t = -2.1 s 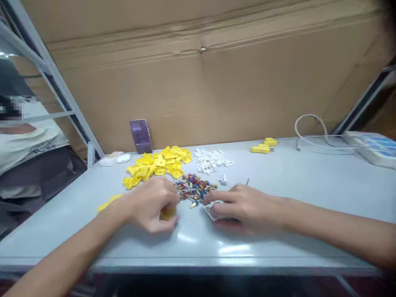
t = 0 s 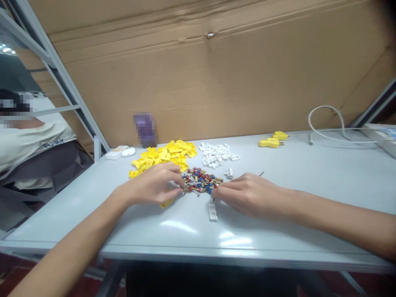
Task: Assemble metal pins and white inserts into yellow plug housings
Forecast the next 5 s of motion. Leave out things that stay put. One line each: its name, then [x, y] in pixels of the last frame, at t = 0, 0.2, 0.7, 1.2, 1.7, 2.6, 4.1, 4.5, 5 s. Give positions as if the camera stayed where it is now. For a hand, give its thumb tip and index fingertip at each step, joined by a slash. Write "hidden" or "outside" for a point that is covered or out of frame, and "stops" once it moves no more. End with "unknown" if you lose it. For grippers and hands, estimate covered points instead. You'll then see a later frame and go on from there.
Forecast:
metal pin with blue cap: hidden hidden hidden [216, 189] [214, 188] [212, 190] [216, 204] [218, 211] [218, 211]
metal pin with blue cap: hidden hidden hidden [206, 190] [206, 189] [207, 190] [211, 204] [215, 211] [215, 211]
small screwdriver: [260, 175] [256, 184] [253, 187] [250, 189] hidden hidden [246, 203] [243, 207] [243, 207]
left hand: [181, 189]/[182, 192] [186, 182]/[187, 184] [195, 185]/[203, 188] [201, 190]/[207, 193] [203, 191]/[209, 184] [204, 191]/[211, 189] [209, 204]/[210, 202] [209, 205]/[212, 212] [212, 209]/[214, 212]
right hand: [224, 193]/[219, 201] [223, 199]/[217, 199] [227, 184]/[221, 190] [225, 188]/[220, 191] [220, 188]/[215, 190] [219, 191]/[212, 190] [224, 205]/[220, 211] [225, 213]/[226, 223] [224, 211]/[224, 221]

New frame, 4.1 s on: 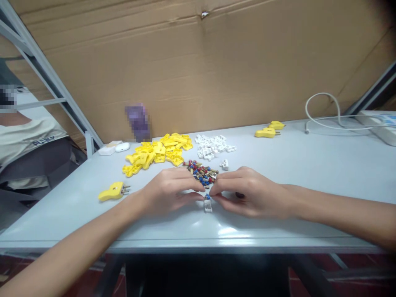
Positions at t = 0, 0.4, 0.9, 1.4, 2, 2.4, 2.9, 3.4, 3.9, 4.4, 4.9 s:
white plastic insert: [208, 205] [208, 205] [208, 205] [209, 206] [204, 199] [204, 198] [203, 199] [204, 203] [201, 204] [203, 207] [203, 209]
metal pin with blue cap: [210, 196] [213, 203] [213, 203] [214, 204] [212, 199] [212, 199] [214, 202] [208, 192] hidden hidden hidden
metal pin with blue cap: [205, 196] [209, 203] [209, 203] [210, 204] [208, 199] [207, 199] [209, 203] [203, 192] hidden hidden hidden
small screwdriver: [240, 194] [237, 198] [237, 198] [238, 199] [238, 196] [238, 195] [240, 197] [240, 189] [243, 181] [246, 174] hidden
left hand: [203, 197]/[204, 195] [204, 197]/[206, 204] [207, 201]/[209, 204] [209, 203]/[206, 206] [205, 201]/[207, 204] [205, 201]/[207, 203] [208, 205]/[210, 206] [200, 192]/[214, 195] [186, 174]/[194, 170] [192, 180]/[199, 181] [200, 207]/[210, 213]
right hand: [219, 197]/[214, 203] [219, 204]/[220, 214] [218, 203]/[219, 212] [221, 204]/[221, 214] [220, 199]/[219, 207] [220, 199]/[218, 205] [221, 202]/[221, 210] [215, 193]/[212, 193] [209, 205]/[201, 202] [216, 209]/[203, 209] [215, 195]/[203, 188]

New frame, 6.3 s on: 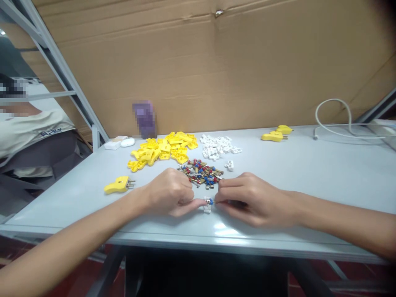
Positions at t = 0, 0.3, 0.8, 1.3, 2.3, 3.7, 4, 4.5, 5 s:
left hand: [206, 202]/[177, 208] [206, 204]/[194, 205] [203, 202]/[205, 209] [205, 203]/[205, 210] [207, 203]/[207, 208] [212, 209]/[205, 210] [212, 211]/[207, 210] [208, 202]/[210, 205] [205, 197]/[206, 204]
right hand: [221, 204]/[218, 210] [221, 207]/[223, 215] [217, 210]/[226, 217] [218, 211]/[222, 215] [220, 208]/[217, 215] [219, 205]/[228, 211] [224, 201]/[225, 210] [223, 200]/[224, 210] [223, 199]/[227, 210]

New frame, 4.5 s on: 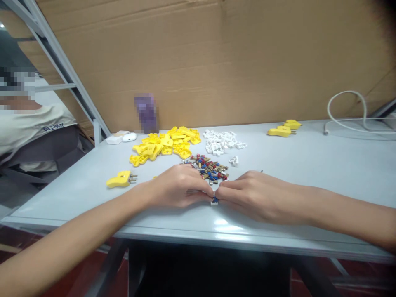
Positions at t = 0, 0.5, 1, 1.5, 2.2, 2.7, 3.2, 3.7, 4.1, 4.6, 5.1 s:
left hand: [211, 197]/[214, 200] [208, 192]/[209, 199] [210, 194]/[213, 201] [209, 196]/[211, 203] [211, 196]/[213, 203] [212, 197]/[213, 204] [209, 198]/[214, 206] [208, 202]/[213, 207] [213, 207]/[216, 202] [215, 206]/[216, 208] [216, 206]/[217, 202]
right hand: [228, 196]/[228, 206] [227, 195]/[231, 206] [230, 193]/[233, 206] [227, 194]/[228, 207] [230, 196]/[235, 210] [232, 196]/[231, 210] [230, 197]/[231, 211] [228, 206]/[233, 212] [228, 202]/[226, 209] [229, 203]/[236, 212] [228, 201]/[225, 200]

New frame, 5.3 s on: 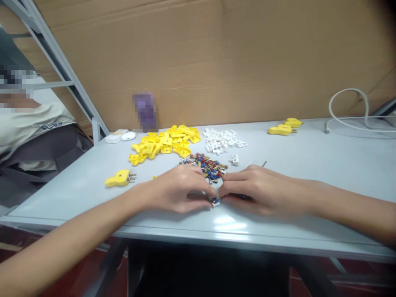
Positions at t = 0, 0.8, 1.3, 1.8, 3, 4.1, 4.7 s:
left hand: [213, 205]/[217, 204] [210, 196]/[215, 200] [214, 194]/[210, 194] [212, 194]/[211, 196] [214, 193]/[214, 197] [209, 192]/[210, 199] [213, 202]/[212, 206]
right hand: [226, 199]/[218, 203] [228, 197]/[228, 204] [230, 195]/[234, 202] [229, 195]/[230, 201] [227, 194]/[227, 203] [229, 197]/[229, 205] [227, 200]/[227, 207]

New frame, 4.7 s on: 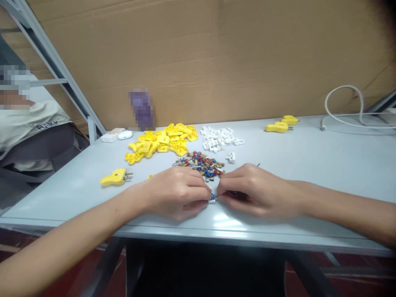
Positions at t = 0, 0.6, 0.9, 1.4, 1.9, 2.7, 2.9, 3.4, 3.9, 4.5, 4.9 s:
white plastic insert: [212, 199] [213, 199] [213, 199] [212, 200] [211, 199] [212, 200] [213, 200] [209, 197] [207, 206] [211, 201] [212, 199]
small screwdriver: [257, 166] [265, 168] [266, 168] [266, 167] [263, 165] [260, 167] [263, 164] [262, 165] [257, 173] [258, 173] [260, 175]
left hand: [209, 200]/[208, 204] [213, 201]/[205, 204] [212, 202]/[215, 199] [212, 204]/[215, 202] [208, 196]/[216, 197] [202, 193]/[210, 202] [206, 195]/[213, 202] [211, 202]/[202, 200] [209, 209]/[199, 210] [212, 207]/[202, 202] [212, 206]/[202, 206]
right hand: [223, 198]/[223, 205] [223, 196]/[233, 206] [224, 194]/[230, 204] [225, 192]/[232, 204] [226, 189]/[222, 198] [223, 191]/[215, 200] [221, 191]/[215, 199] [223, 195]/[213, 196] [221, 206]/[212, 206] [225, 203]/[219, 205] [223, 204]/[223, 206]

